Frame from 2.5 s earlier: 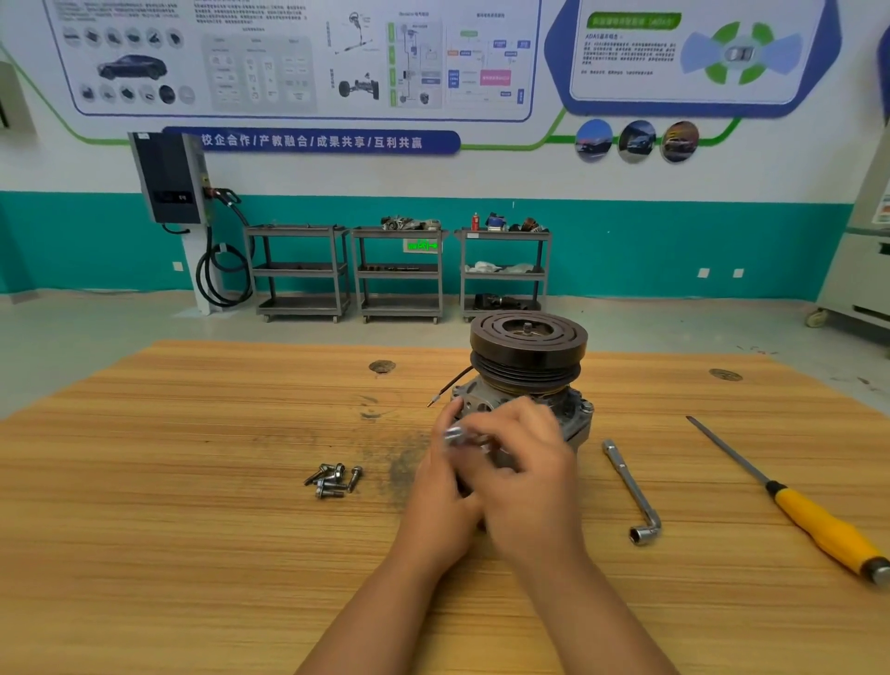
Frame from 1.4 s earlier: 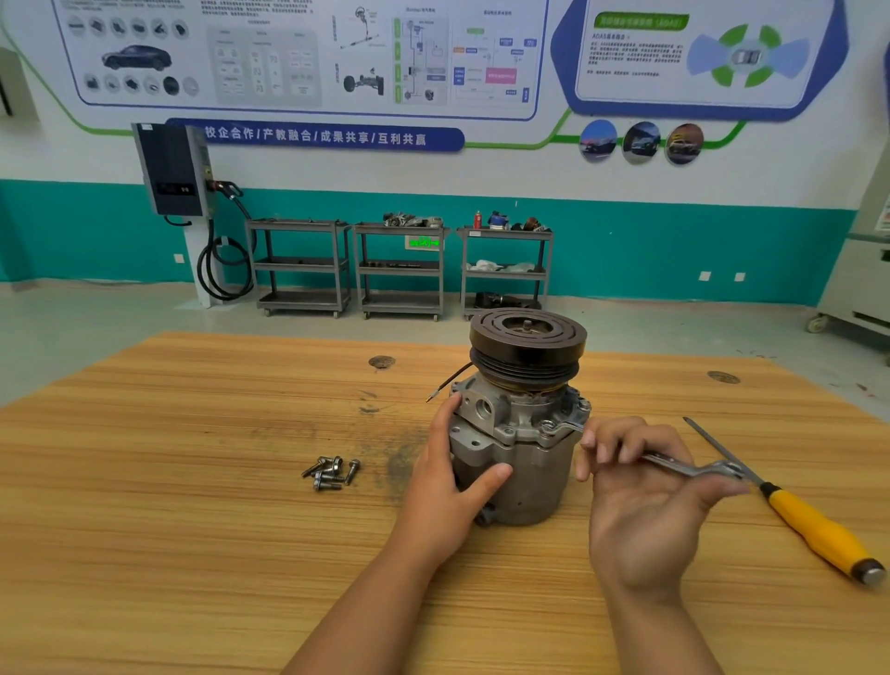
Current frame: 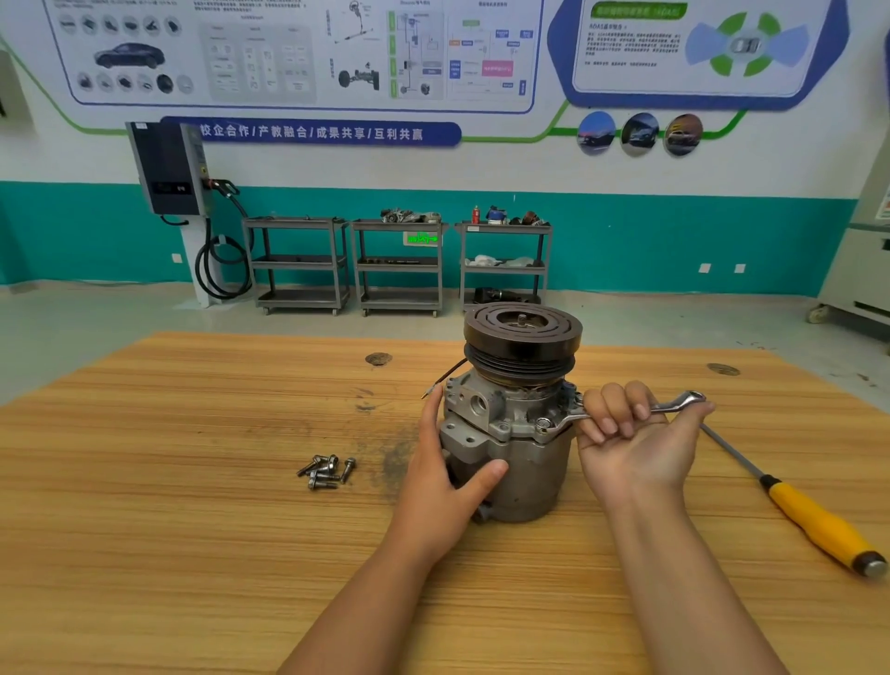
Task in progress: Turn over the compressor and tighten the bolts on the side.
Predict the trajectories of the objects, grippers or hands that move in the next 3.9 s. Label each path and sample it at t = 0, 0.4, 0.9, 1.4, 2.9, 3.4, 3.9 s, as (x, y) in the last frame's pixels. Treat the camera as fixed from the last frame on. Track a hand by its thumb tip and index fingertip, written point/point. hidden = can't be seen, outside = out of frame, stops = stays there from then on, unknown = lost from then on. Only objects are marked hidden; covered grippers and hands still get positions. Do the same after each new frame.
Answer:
grey compressor with dark pulley: (512, 412) (512, 411) (512, 410) (516, 385) (511, 405) (513, 412) (512, 413)
silver offset ring wrench: (622, 413) (646, 440) (561, 485) (475, 430) (495, 484) (622, 410) (624, 406)
left hand: (507, 457)/(439, 377) (508, 455)/(445, 388) (500, 452)/(441, 388) (491, 450)/(470, 399) (479, 458)/(441, 399) (497, 444)/(438, 377) (502, 450)/(438, 379)
right hand: (710, 399)/(642, 419) (750, 459)/(637, 449) (586, 497)/(525, 475) (459, 420)/(474, 446) (462, 487)/(480, 479) (731, 380)/(601, 431) (717, 386)/(641, 414)

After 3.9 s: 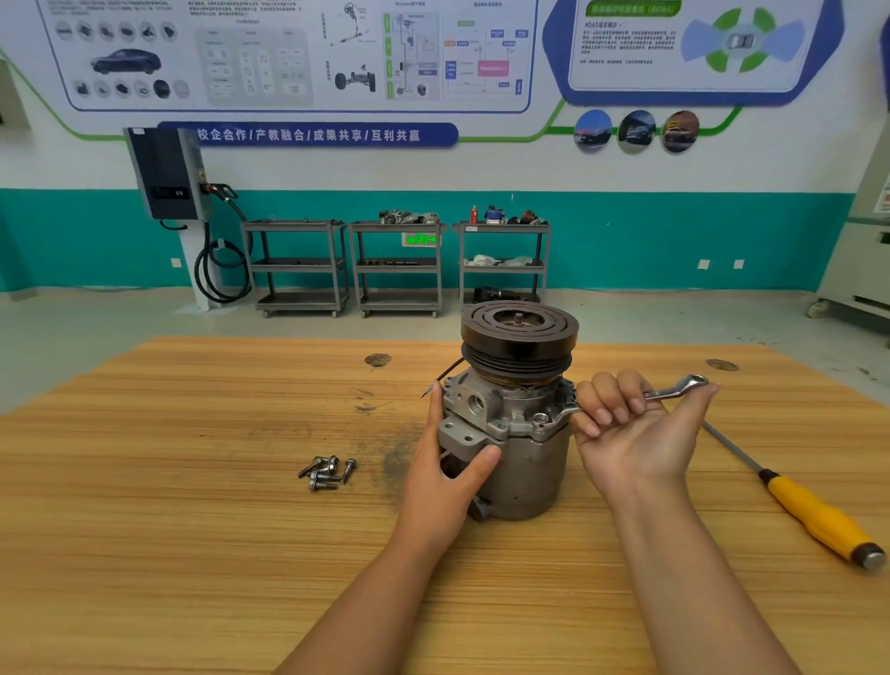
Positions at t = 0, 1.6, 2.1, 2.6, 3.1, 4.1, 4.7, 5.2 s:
silver offset ring wrench: (622, 402) (545, 413) (626, 394) (629, 420) (612, 472) (634, 429) (601, 439) (602, 438)
left hand: (500, 448)/(436, 378) (495, 451)/(443, 379) (500, 447)/(437, 378) (500, 446)/(435, 376) (498, 446)/(433, 378) (470, 426)/(433, 378) (353, 463)/(362, 460) (470, 399)/(472, 383)
right hand: (713, 381)/(638, 410) (550, 382)/(504, 393) (710, 364)/(630, 383) (708, 402)/(628, 414) (625, 447)/(586, 438) (616, 412)/(608, 401) (580, 419)/(580, 404) (579, 420)/(580, 407)

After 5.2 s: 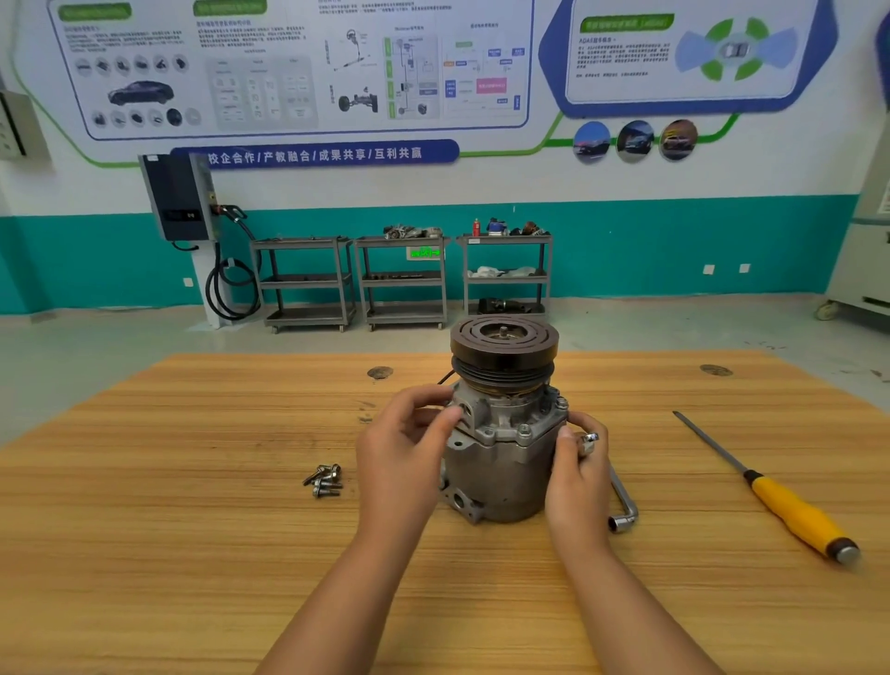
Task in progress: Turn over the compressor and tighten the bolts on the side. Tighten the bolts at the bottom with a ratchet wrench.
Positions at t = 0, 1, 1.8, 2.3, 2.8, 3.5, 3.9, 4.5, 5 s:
silver offset ring wrench: (585, 441) (619, 413) (531, 419) (467, 457) (629, 456) (625, 461) (619, 468) (601, 487) (601, 487)
L-shaped chrome socket wrench: (619, 487) (619, 487) (619, 487) (619, 487) (619, 487) (619, 487) (553, 487) (491, 425) (486, 344)
left hand: (456, 407)/(456, 391) (499, 444)/(442, 374) (489, 455)/(436, 399) stops
right hand: (564, 425)/(564, 413) (623, 387)/(600, 388) (558, 392)/(533, 404) (520, 416)/(490, 418) (610, 418)/(611, 439) (642, 473)/(633, 455) (584, 472)/(559, 469) (563, 449)/(572, 462) (518, 294)/(504, 321)

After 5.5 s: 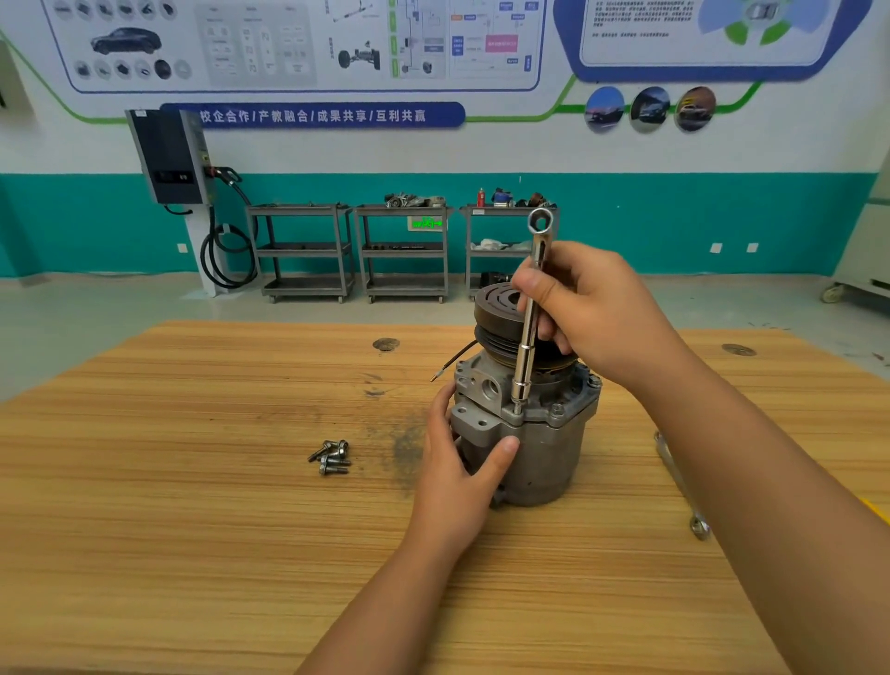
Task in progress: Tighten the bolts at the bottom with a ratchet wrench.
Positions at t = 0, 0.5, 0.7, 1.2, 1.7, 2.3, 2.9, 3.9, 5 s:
L-shaped chrome socket wrench: (530, 313) (532, 304) (539, 305) (580, 293) (625, 252) (641, 245) (610, 299) (610, 283) (625, 287)
left hand: (517, 435)/(458, 373) (520, 441)/(462, 375) (511, 433)/(465, 374) (520, 379)/(521, 373) (540, 380)/(521, 381) (530, 367)/(525, 370) (539, 370)/(527, 371) (532, 372)/(528, 370) (525, 372)/(534, 370)
right hand: (516, 268)/(512, 279) (507, 272)/(496, 281) (519, 288)/(501, 297) (500, 294)/(513, 286) (499, 288)/(511, 292) (504, 305)/(517, 288) (503, 294)/(522, 290) (496, 301)/(506, 284) (525, 295)/(505, 286)

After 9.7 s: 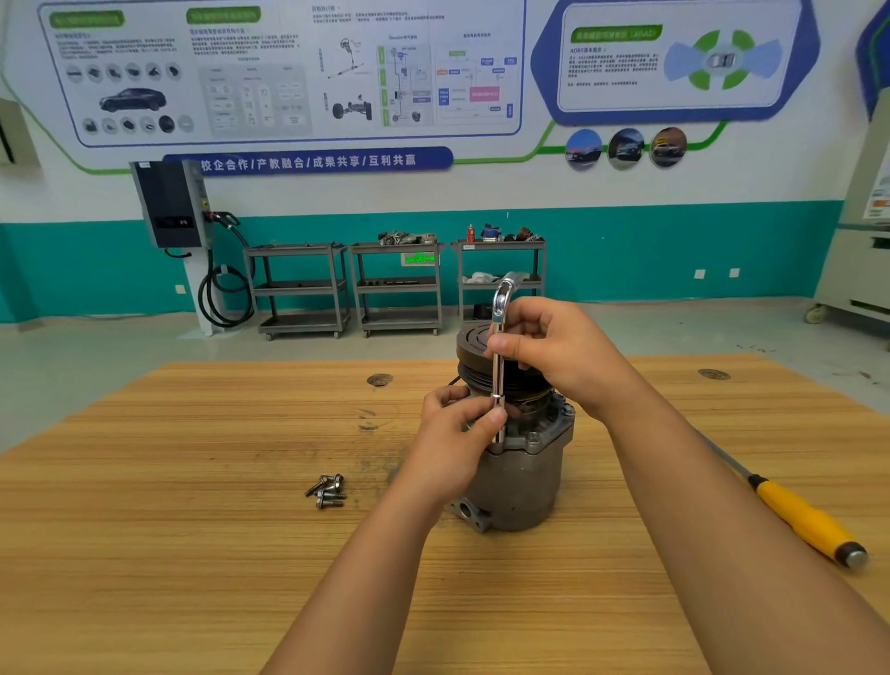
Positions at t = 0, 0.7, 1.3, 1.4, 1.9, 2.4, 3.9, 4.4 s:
grey compressor with dark pulley: (508, 425) (508, 425) (508, 425) (508, 425) (508, 426) (507, 426) (469, 427) (468, 429)
L-shaped chrome socket wrench: (498, 360) (497, 362) (497, 363) (497, 362) (602, 397) (580, 483) (538, 446) (544, 451)
left hand: (500, 405)/(519, 405) (493, 406)/(516, 419) (496, 403)/(518, 418) (498, 403)/(519, 418) (518, 453)/(520, 411) (496, 466)/(438, 387) (402, 425)/(397, 390) (334, 508)/(336, 481)
right hand: (480, 339)/(486, 332) (492, 299)/(496, 295) (486, 298)/(511, 301) (483, 299)/(509, 300) (601, 338)/(599, 342) (562, 491)/(555, 451) (518, 468)/(506, 456) (517, 468)/(511, 474)

